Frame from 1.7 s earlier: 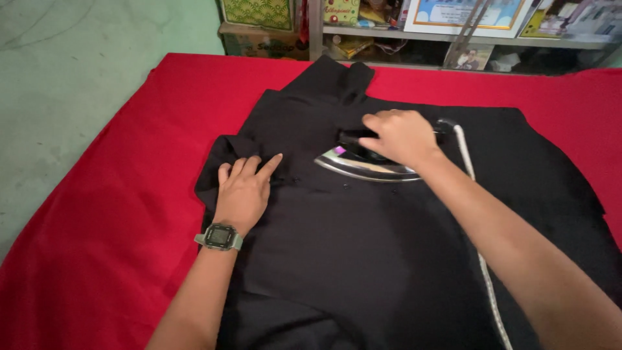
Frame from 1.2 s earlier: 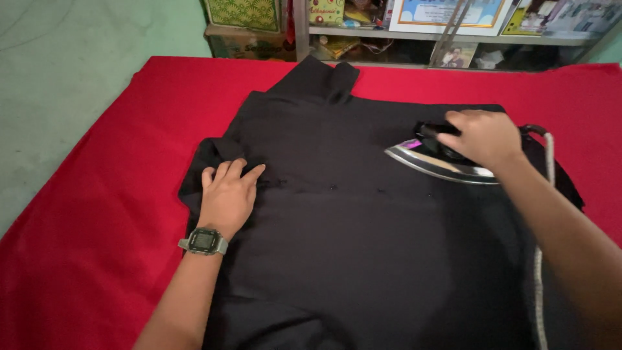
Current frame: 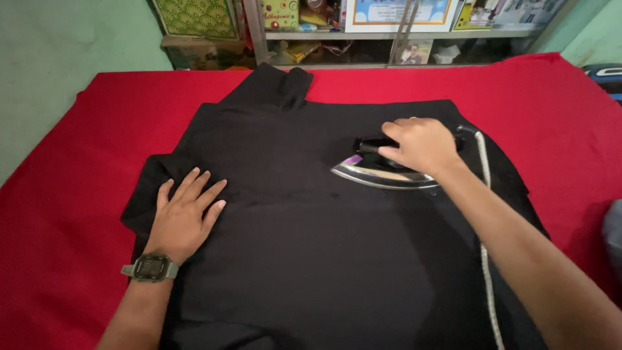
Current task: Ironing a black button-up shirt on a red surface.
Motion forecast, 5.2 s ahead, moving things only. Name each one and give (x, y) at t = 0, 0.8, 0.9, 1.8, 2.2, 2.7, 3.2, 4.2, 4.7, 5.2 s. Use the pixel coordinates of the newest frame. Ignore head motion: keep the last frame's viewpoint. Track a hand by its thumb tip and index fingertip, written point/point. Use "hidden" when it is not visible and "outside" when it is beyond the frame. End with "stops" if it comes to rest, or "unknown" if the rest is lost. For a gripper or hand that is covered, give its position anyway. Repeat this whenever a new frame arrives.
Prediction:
black and chrome clothes iron: (394, 165) (443, 138) (437, 139) (367, 128) (417, 132) (447, 148) (408, 166) (418, 162) (469, 153) (490, 212)
left hand: (222, 204)/(221, 182) (222, 205)/(222, 181) (221, 204)/(221, 182) (222, 202)/(224, 180) (223, 202)/(223, 180) (267, 219)/(266, 192) (272, 220)/(273, 192) stops
right hand: (383, 151)/(391, 133) (433, 108)/(451, 105) (426, 113)/(444, 107) (353, 105)/(370, 96) (405, 104)/(425, 98) (438, 121)/(455, 115) (398, 152)/(404, 133) (407, 143)/(420, 127) (467, 118)/(485, 116) (480, 170)/(492, 188)

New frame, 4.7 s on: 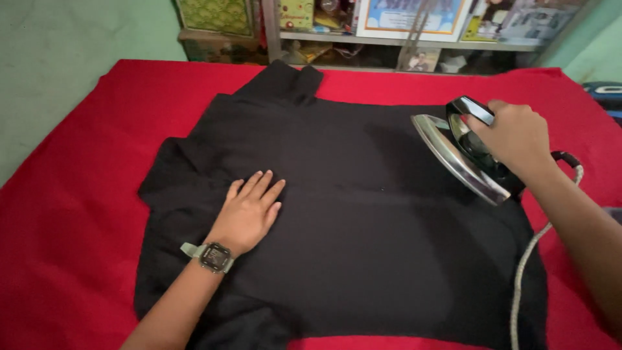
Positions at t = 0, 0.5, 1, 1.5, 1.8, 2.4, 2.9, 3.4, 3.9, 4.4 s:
black and chrome clothes iron: (469, 154) (487, 211) (468, 187) (466, 201) (470, 214) (463, 183) (494, 218) (484, 187) (502, 227) (504, 273)
left hand: (278, 205)/(281, 181) (278, 203)/(281, 182) (319, 193)/(308, 170) stops
right hand: (469, 120)/(487, 119) (479, 170)/(489, 188) (464, 143)/(479, 154) (461, 158)/(476, 170) (461, 170)/(479, 181) (459, 139)/(474, 147) (493, 173)/(512, 181) (487, 142)/(504, 151) (498, 181)/(517, 195) (497, 226)/(519, 237)

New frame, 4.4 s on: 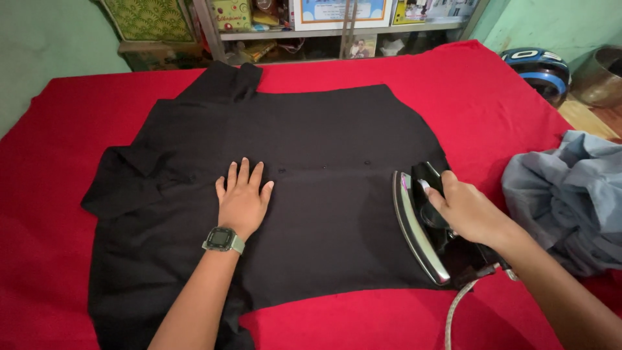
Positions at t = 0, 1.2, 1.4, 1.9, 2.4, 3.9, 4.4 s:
black and chrome clothes iron: (437, 228) (356, 212) (358, 210) (384, 246) (409, 237) (515, 189) (522, 202)
right hand: (427, 188)/(447, 195) (352, 188)/(355, 171) (358, 192)/(358, 170) (395, 243)/(369, 224) (403, 228)/(393, 211) (521, 171)/(532, 162) (506, 174)/(536, 165)

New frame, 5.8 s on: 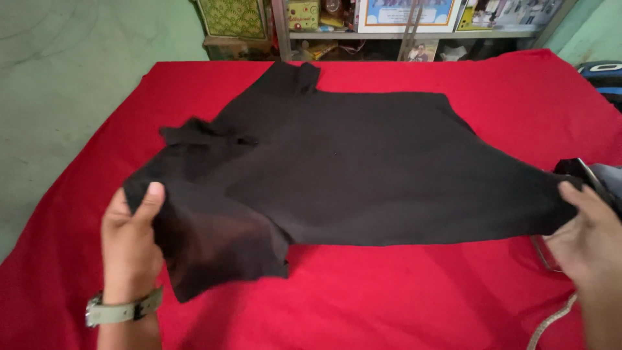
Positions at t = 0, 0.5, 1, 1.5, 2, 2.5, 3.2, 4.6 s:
black button-up shirt: (326, 175) (330, 188) (333, 198) (329, 197) (321, 200) (315, 194) (320, 197) (331, 167)

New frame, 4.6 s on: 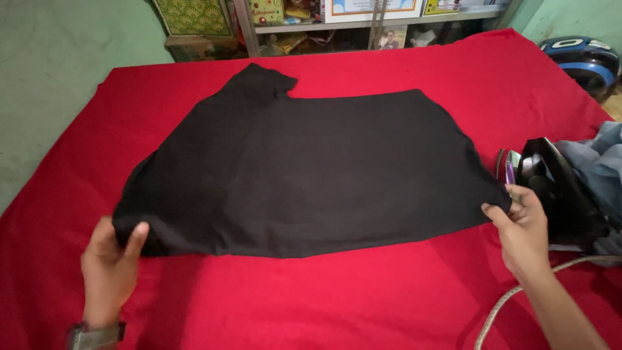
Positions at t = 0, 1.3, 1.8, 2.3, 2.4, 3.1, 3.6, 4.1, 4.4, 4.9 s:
black and chrome clothes iron: (550, 194) (550, 194) (550, 194) (550, 194) (550, 194) (550, 194) (550, 194) (549, 205) (504, 201) (395, 261)
black button-up shirt: (306, 180) (308, 202) (304, 205) stops
left hand: (141, 229)/(134, 230) (146, 286)/(143, 280) (114, 314)/(105, 295) (283, 215)/(271, 183) (268, 211)/(254, 181) (231, 180)/(212, 159) (221, 174)/(203, 158) (254, 181)/(242, 161) (252, 183)/(241, 163) (250, 186)/(239, 165)
right hand: (488, 207)/(501, 192) (499, 247)/(494, 220) (489, 260)/(497, 231) (348, 263)/(348, 214) (365, 264)/(371, 213) (417, 195)/(436, 163) (514, 177)/(539, 162) (558, 182)/(587, 173) (525, 194)/(532, 177) (391, 261)/(388, 232)

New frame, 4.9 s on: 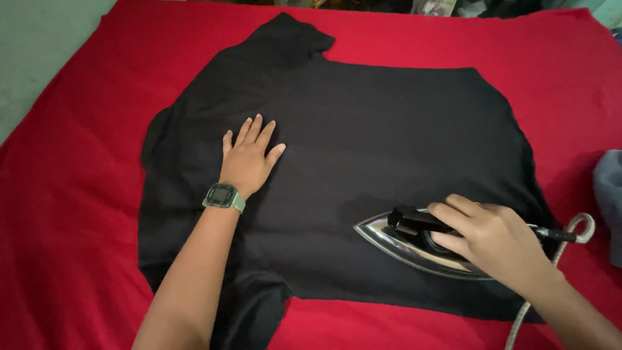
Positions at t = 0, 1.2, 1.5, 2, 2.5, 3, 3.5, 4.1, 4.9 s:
black and chrome clothes iron: (432, 241) (378, 264) (368, 264) (390, 264) (475, 269) (425, 253) (360, 214) (461, 206) (443, 204)
right hand: (430, 241)/(431, 211) (376, 273)/(376, 241) (362, 276)/(362, 244) (379, 273)/(382, 244) (477, 268)/(482, 237) (418, 252)/(423, 224) (347, 203)/(359, 188) (453, 191)/(468, 173) (439, 187)/(453, 170)

